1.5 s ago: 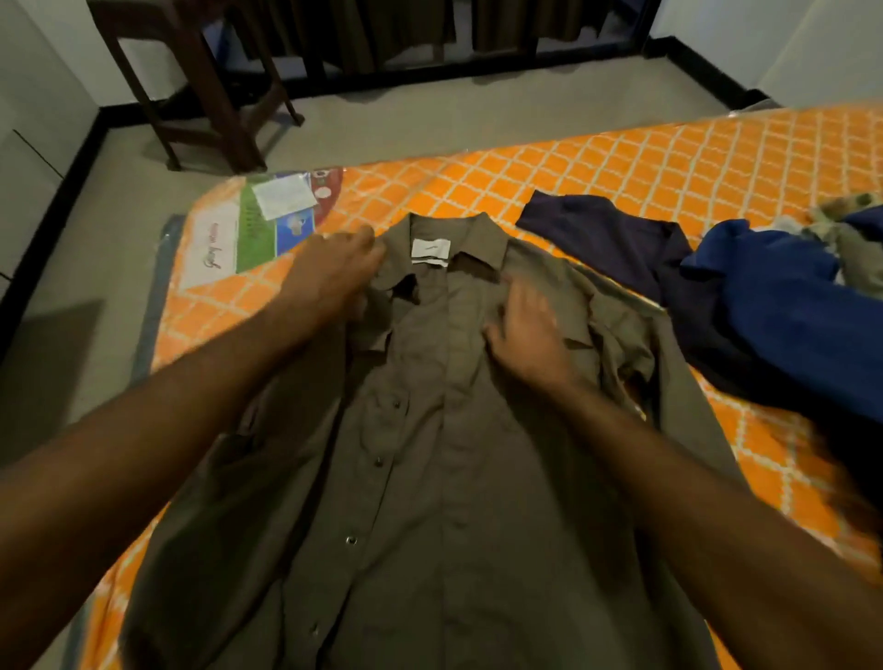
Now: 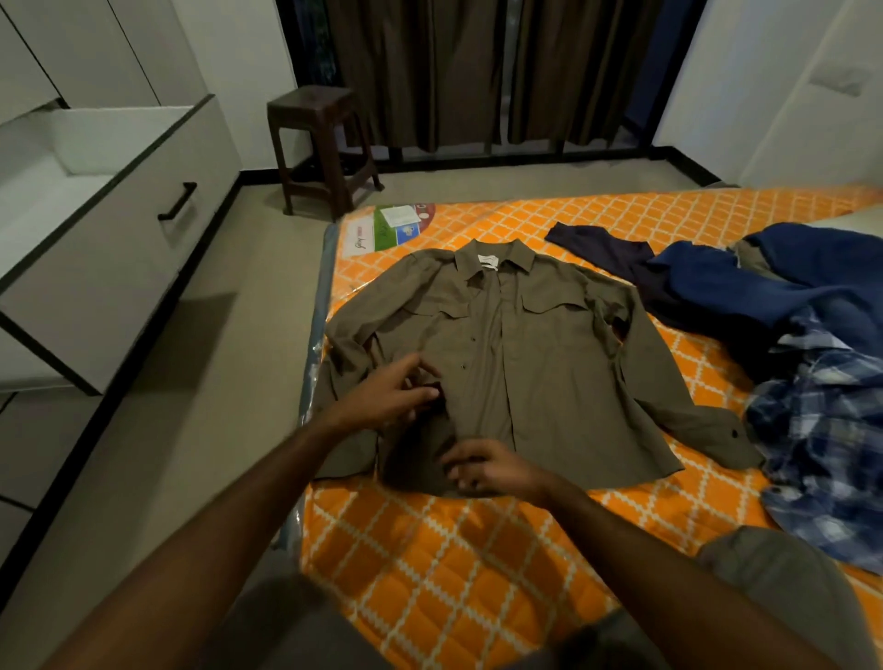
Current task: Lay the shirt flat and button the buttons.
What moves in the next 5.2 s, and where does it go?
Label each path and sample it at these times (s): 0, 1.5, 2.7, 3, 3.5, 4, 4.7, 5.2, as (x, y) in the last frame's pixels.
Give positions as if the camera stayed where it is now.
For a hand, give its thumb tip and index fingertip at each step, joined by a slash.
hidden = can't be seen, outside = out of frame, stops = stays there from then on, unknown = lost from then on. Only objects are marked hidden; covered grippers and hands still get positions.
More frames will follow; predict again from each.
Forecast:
olive green button-up shirt: (494, 362) (510, 363) stops
left hand: (435, 389)/(438, 376) (350, 483)/(370, 469) (495, 453)/(494, 433) (502, 425)/(498, 411) (522, 423)/(501, 413) (513, 420)/(501, 418) (509, 413)/(505, 413) (509, 411)/(509, 413)
right hand: (457, 471)/(443, 465) (518, 471)/(508, 447) (541, 449)/(532, 436) (507, 427)/(528, 422) (535, 420)/(532, 417) (538, 410)/(539, 405) (545, 407)/(548, 406) (518, 414)/(521, 416)

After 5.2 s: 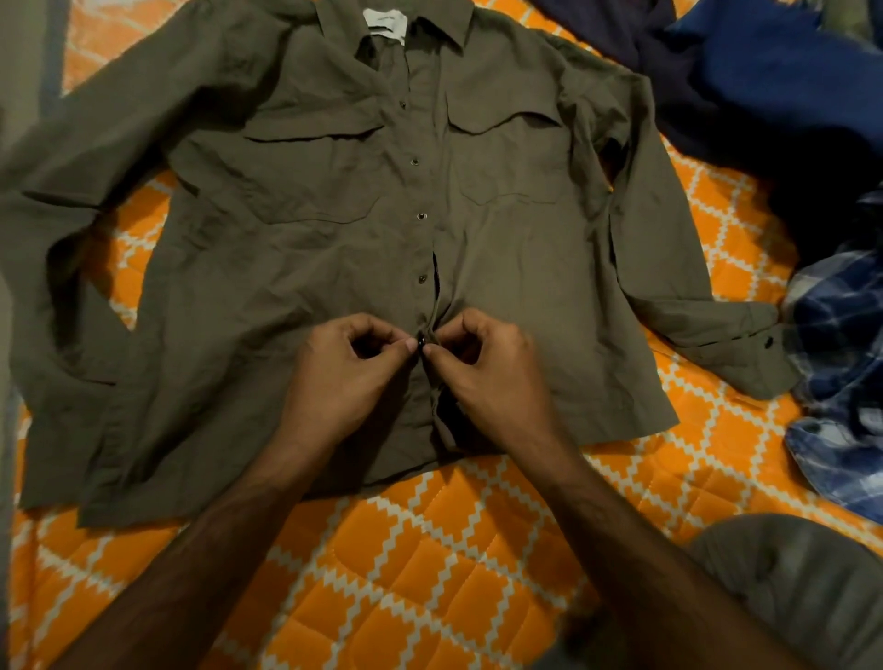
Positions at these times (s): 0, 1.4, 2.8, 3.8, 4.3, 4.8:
left hand: (412, 337)/(411, 339) (430, 258)/(399, 256) (410, 284)/(412, 286) (392, 199)/(397, 197) (440, 230)/(401, 223) (418, 221)/(407, 225)
right hand: (428, 343)/(432, 345) (442, 291)/(456, 276) (429, 286)/(427, 277) (404, 199)/(433, 198) (449, 221)/(456, 225) (454, 210)/(460, 224)

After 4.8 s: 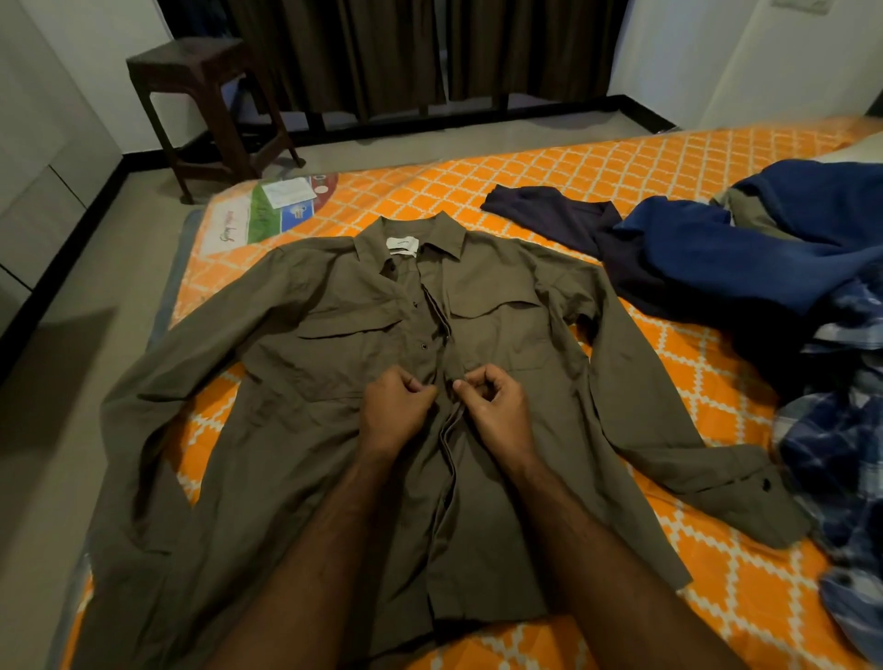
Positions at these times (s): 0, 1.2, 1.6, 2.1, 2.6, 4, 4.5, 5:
left hand: (429, 388)/(419, 393) (422, 393)/(420, 390) (426, 399)/(425, 393) (422, 391)/(421, 394) (439, 349)/(403, 349) (421, 353)/(420, 351) (428, 364)/(428, 353) (399, 299)/(395, 296)
right hand: (456, 381)/(462, 390) (439, 393)/(437, 388) (437, 397)/(437, 391) (435, 388)/(436, 391) (447, 353)/(456, 352) (435, 360)/(430, 349) (440, 363)/(433, 355) (405, 301)/(424, 299)

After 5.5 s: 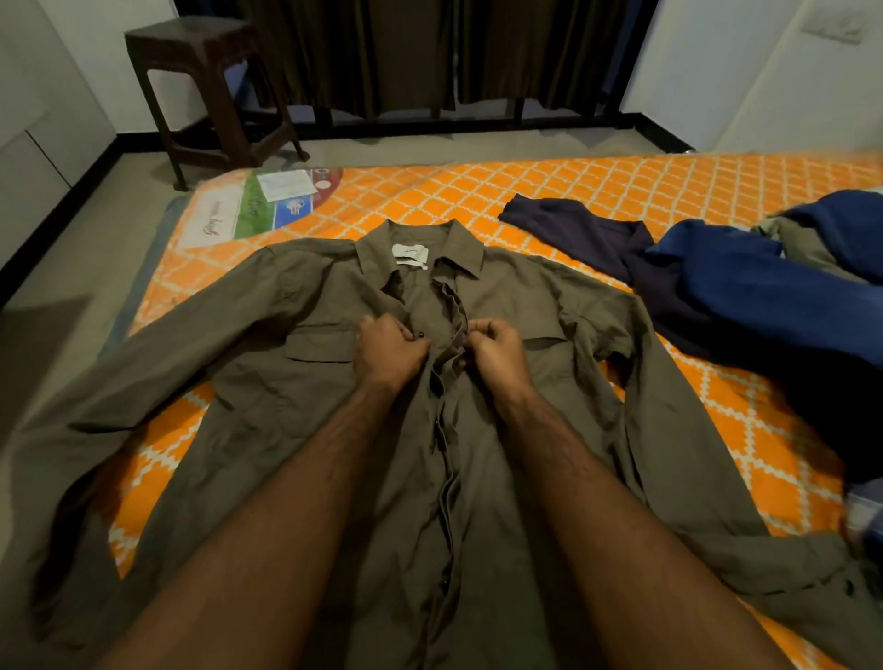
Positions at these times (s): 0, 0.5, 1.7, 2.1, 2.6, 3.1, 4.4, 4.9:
olive green button-up shirt: (435, 463) (436, 460) (435, 462) (436, 465) (436, 464) (436, 466) (424, 495) (418, 518)
left hand: (426, 337)/(410, 340) (421, 334)/(412, 336) (410, 342)/(416, 337) (419, 340)/(416, 340) (421, 341)/(406, 338) (418, 344)/(394, 337) outside outside
right hand: (469, 341)/(460, 335) (454, 344)/(449, 333) (414, 339)/(430, 339) (432, 343)/(434, 342) (427, 339)/(433, 337) (429, 350)/(431, 340) outside/(494, 640) outside/(543, 643)

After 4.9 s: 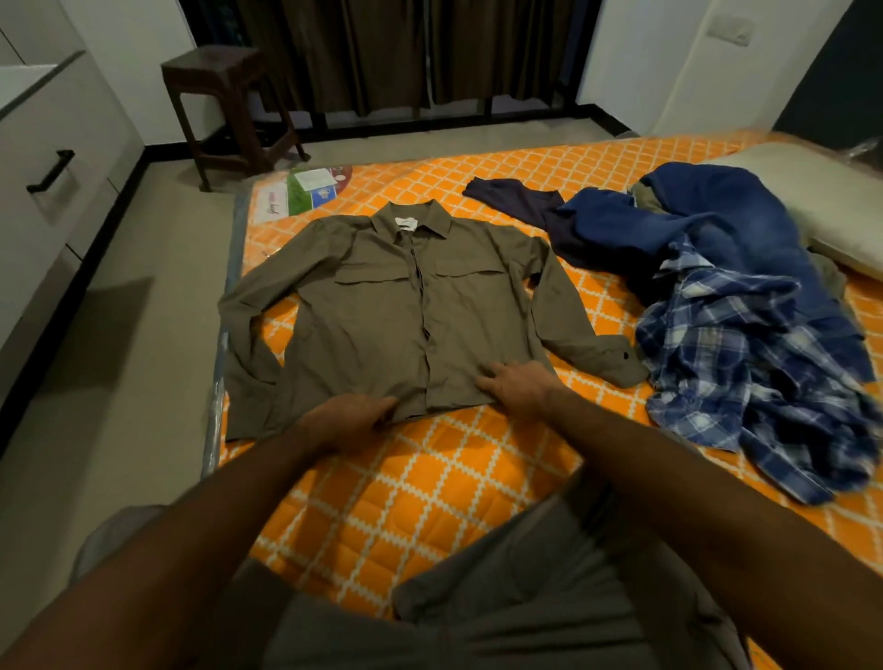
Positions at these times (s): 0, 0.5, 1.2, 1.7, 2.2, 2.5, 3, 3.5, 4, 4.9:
olive green button-up shirt: (418, 315) (427, 387) (426, 371) (425, 376) (423, 370) (426, 368) (428, 369) (426, 370) (427, 371) (427, 363)
left hand: (380, 430)/(391, 408) (410, 474)/(399, 489) (407, 286)/(405, 280) (403, 297)/(396, 301) (402, 277)/(389, 281) (406, 259)/(406, 264) (424, 283)/(405, 288) (410, 286)/(411, 291) (412, 289)/(411, 290) (405, 259)/(402, 262)
right hand: (488, 397)/(478, 377) (514, 439)/(505, 457) (436, 282)/(437, 282) (434, 300)/(435, 294) (434, 288)/(433, 289) (435, 286)/(435, 287) (433, 284)/(433, 287) (424, 288)/(423, 288) (420, 290)/(419, 289) (430, 268)/(420, 261)

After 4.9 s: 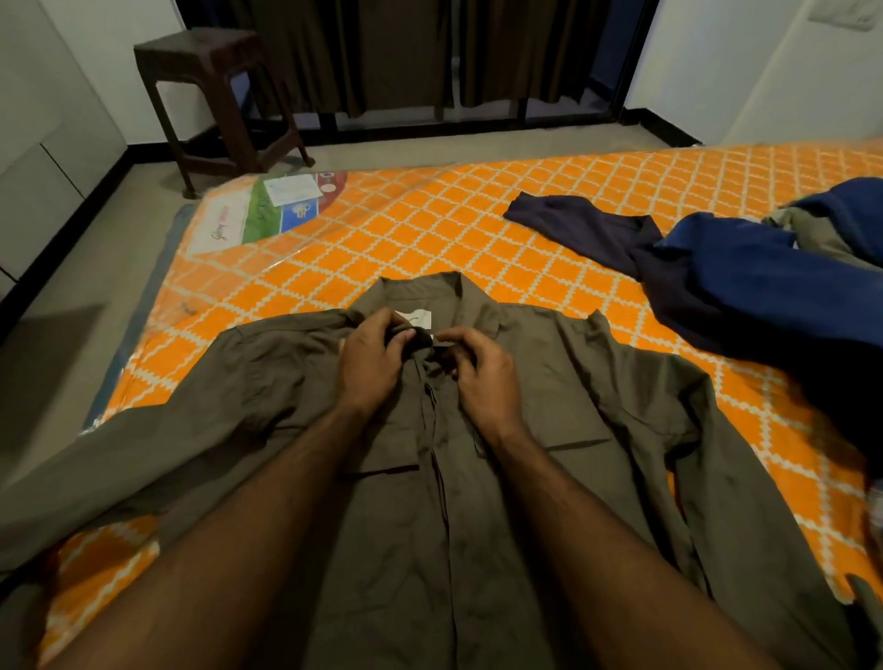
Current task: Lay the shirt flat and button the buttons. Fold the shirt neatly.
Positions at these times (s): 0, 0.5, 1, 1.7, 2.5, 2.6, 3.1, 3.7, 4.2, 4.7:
olive green button-up shirt: (441, 532) (438, 528) (438, 531) (436, 532) (437, 539) (431, 539) (418, 630) outside hidden hidden
left hand: (410, 331)/(405, 334) (411, 337)/(409, 339) (412, 338)/(415, 338) (417, 340)/(418, 334) (313, 358)/(264, 309) (278, 368)/(223, 335) (353, 465)/(353, 393) (331, 265)/(344, 234) unknown
right hand: (453, 349)/(435, 337) (435, 348)/(420, 335) (431, 349)/(432, 342) (430, 348)/(435, 344) (401, 445)/(420, 382) (405, 452)/(418, 387) (372, 381)/(363, 408) unknown

